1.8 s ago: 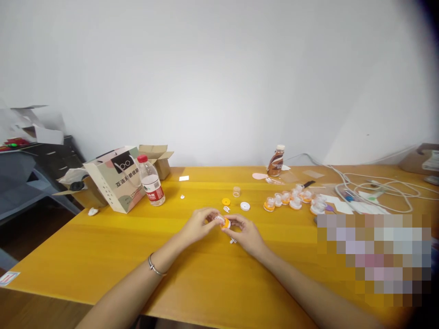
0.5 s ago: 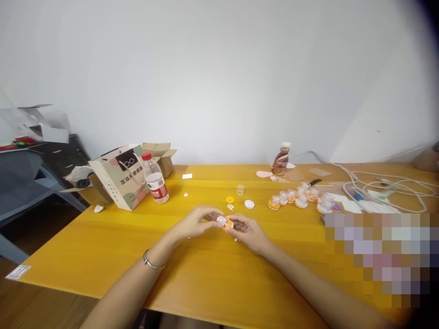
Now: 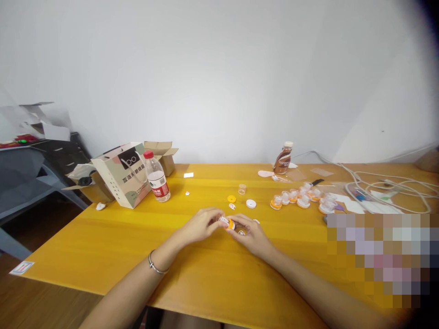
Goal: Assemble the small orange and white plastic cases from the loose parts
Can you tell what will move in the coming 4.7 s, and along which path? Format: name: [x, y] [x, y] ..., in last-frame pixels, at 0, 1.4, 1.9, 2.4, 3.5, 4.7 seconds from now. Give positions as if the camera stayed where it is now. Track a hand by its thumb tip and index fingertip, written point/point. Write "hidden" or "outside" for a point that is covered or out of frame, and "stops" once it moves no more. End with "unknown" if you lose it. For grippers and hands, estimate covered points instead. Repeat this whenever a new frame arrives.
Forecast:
assembled orange and white case with clear cap: [228, 223] [242, 214] [292, 210] hidden [290, 206] [290, 206]
round orange case base: [232, 198] [232, 198] [232, 198] [232, 198] [220, 223] [220, 223]
left hand: [226, 221]/[227, 223] [211, 204]/[214, 197] [191, 196]/[195, 196] [225, 228]/[227, 227] [218, 226]/[221, 226] [212, 207]/[212, 209]
right hand: [229, 230]/[225, 221] [243, 222]/[240, 214] [288, 211]/[297, 213] unknown

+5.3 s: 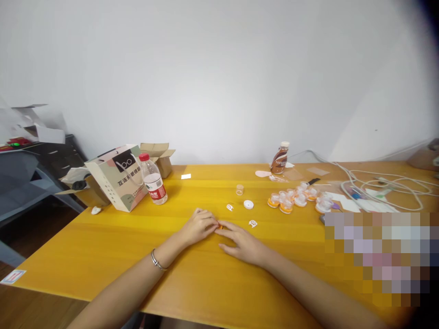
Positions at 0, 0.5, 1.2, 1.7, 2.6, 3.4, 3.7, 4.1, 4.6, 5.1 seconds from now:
round orange case base: [219, 226] [219, 226] [217, 225] [223, 222] [225, 221] [229, 219] [230, 220] [230, 221] [226, 223] [225, 225]
left hand: [218, 226]/[219, 227] [218, 224]/[218, 225] [217, 223]/[216, 225] [217, 221]/[218, 217] [190, 223]/[192, 223] [215, 226]/[221, 221] [189, 245]/[191, 234] [198, 227]/[201, 231] [216, 221]/[219, 220] [223, 220]/[224, 222]
right hand: [222, 246]/[214, 232] [222, 246]/[212, 232] [223, 236]/[215, 233] [226, 222]/[223, 215] [228, 222]/[226, 216] [230, 221]/[229, 214] [231, 220]/[230, 214] [230, 222]/[229, 215] [227, 227]/[225, 218] [225, 229]/[225, 213]

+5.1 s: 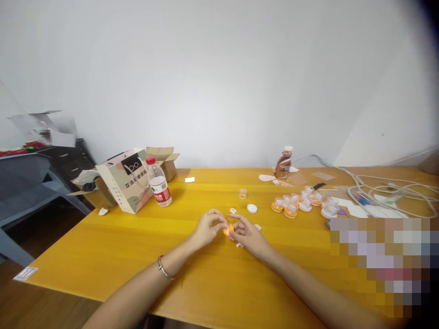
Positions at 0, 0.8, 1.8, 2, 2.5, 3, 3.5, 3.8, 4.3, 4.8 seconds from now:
round orange case base: [228, 228] [259, 201] [236, 219] [237, 221] [235, 226] [236, 221] [235, 219] [236, 218] [235, 221] [236, 217]
round white case lid: [252, 208] [253, 208] [230, 214] [232, 219] [231, 224] [232, 219] [232, 219] [233, 218] [232, 221] [224, 217]
left hand: [227, 223]/[228, 225] [252, 211]/[253, 204] [229, 218]/[232, 209] [231, 225]/[238, 215] [229, 228]/[236, 219] [229, 224]/[235, 214] [231, 225]/[236, 212] [233, 224]/[235, 212] [232, 225]/[236, 215] [225, 221]/[229, 212]
right hand: [229, 232]/[229, 217] [258, 204]/[261, 196] [235, 223]/[237, 214] [233, 227]/[234, 216] [234, 230]/[234, 222] [235, 224]/[233, 215] [239, 220]/[234, 217] [240, 220]/[236, 216] [239, 220]/[234, 217] [242, 216]/[238, 214]

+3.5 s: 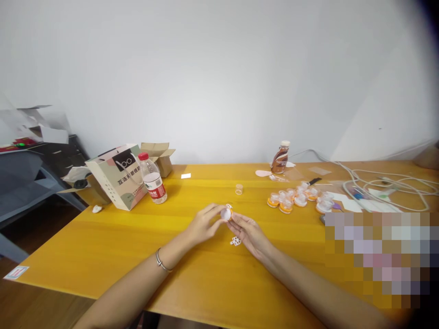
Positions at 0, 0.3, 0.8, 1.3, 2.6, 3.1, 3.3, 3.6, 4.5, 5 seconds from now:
round orange case base: [230, 215] [231, 214] [230, 216] [231, 213] [226, 227] [230, 218] [231, 215] [231, 215] [228, 219] [228, 218]
round white case lid: [226, 215] [227, 214] [226, 216] [218, 213] [212, 235] [212, 235] [215, 227] [215, 214] [226, 218] [224, 217]
left hand: [225, 221]/[230, 208] [228, 220]/[230, 208] [227, 221]/[231, 211] [220, 217]/[224, 208] [220, 229]/[226, 227] [219, 230]/[224, 217] [216, 235]/[219, 227] [216, 221]/[218, 210] [225, 224]/[227, 216] [225, 224]/[230, 215]
right hand: [234, 215]/[229, 212] [235, 216]/[230, 212] [233, 216]/[229, 213] [237, 211]/[233, 209] [227, 227]/[225, 225] [232, 219]/[228, 216] [235, 215]/[231, 215] [236, 213]/[232, 212] [230, 220]/[226, 214] [233, 215]/[230, 213]

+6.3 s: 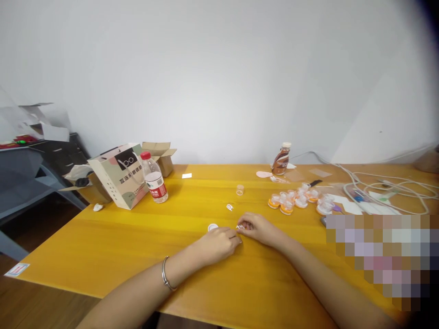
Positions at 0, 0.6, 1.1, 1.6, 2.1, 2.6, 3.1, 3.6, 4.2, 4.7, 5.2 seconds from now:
white perforated basket flap: [240, 228] [238, 215] [246, 211] [239, 216] [233, 224] [233, 225] [234, 226] [234, 225] [244, 209] [240, 214] [233, 218]
white lattice basket frame with stem: [238, 239] [238, 239] [230, 227] [223, 218] [231, 222] [239, 225] [239, 226] [237, 227] [248, 210] [240, 214] [235, 219]
white perforated basket flap: [230, 207] [230, 207] [230, 207] [230, 207] [230, 207] [230, 207] [230, 207] [230, 207] [218, 207] [209, 207] [227, 219]
left hand: [236, 243]/[236, 244] [234, 224]/[236, 217] [237, 242]/[239, 242] [226, 220]/[228, 217] [230, 226]/[233, 221] [229, 227]/[235, 221] [231, 228]/[236, 223] [236, 233]/[237, 223] [230, 208]/[233, 210] [213, 208]/[213, 203] [227, 221]/[232, 217]
right hand: [238, 229]/[238, 228] [240, 212]/[240, 214] [242, 212]/[241, 211] [238, 217]/[236, 218] [234, 223]/[232, 224] [237, 222]/[231, 221] [238, 222]/[237, 219] [236, 223]/[236, 217] [243, 209]/[244, 211] [240, 213]/[240, 211] [237, 218]/[231, 214]

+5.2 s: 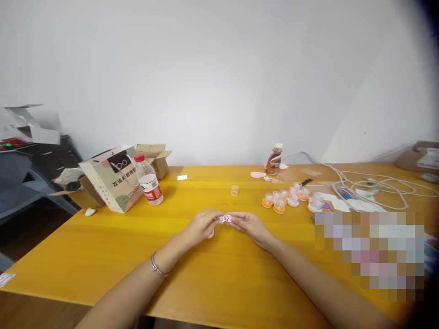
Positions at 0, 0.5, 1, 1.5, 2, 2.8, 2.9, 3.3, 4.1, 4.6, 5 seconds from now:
round orange case base: hidden hidden hidden hidden hidden [231, 219] [231, 221] [229, 220] [228, 221] [226, 227] [223, 223]
round white case lid: [210, 233] [210, 233] [210, 233] [226, 228] [225, 230] [231, 215] [230, 217] [228, 216] [228, 217] [225, 222] [222, 220]
white perforated basket flap: [228, 218] [227, 223] [233, 213] [229, 217] [224, 225] [230, 209] [228, 210] [224, 208] [212, 217] hidden hidden
white lattice basket frame with stem: [227, 218] [227, 223] [232, 214] [228, 218] [224, 226] [230, 210] [228, 211] [224, 209] [212, 218] hidden hidden
white perforated basket flap: [222, 219] [225, 222] [231, 213] [228, 217] [224, 225] [229, 209] [227, 210] [224, 208] [211, 217] hidden hidden
left hand: [221, 222]/[226, 217] [224, 226]/[230, 220] [216, 229]/[219, 218] [230, 236]/[230, 228] [229, 235]/[226, 229] [229, 218]/[230, 205] [229, 215]/[232, 209] [226, 215]/[227, 205] [216, 218]/[218, 217] [225, 228]/[231, 215] [224, 226]/[226, 215]
right hand: [232, 218]/[226, 214] [229, 223]/[225, 214] [233, 214]/[230, 206] [229, 220]/[229, 215] [228, 228]/[224, 229] [235, 211]/[228, 212] [235, 211]/[227, 214] [230, 221]/[225, 213] [227, 221]/[228, 213] [226, 227]/[229, 218] [228, 224]/[227, 217]

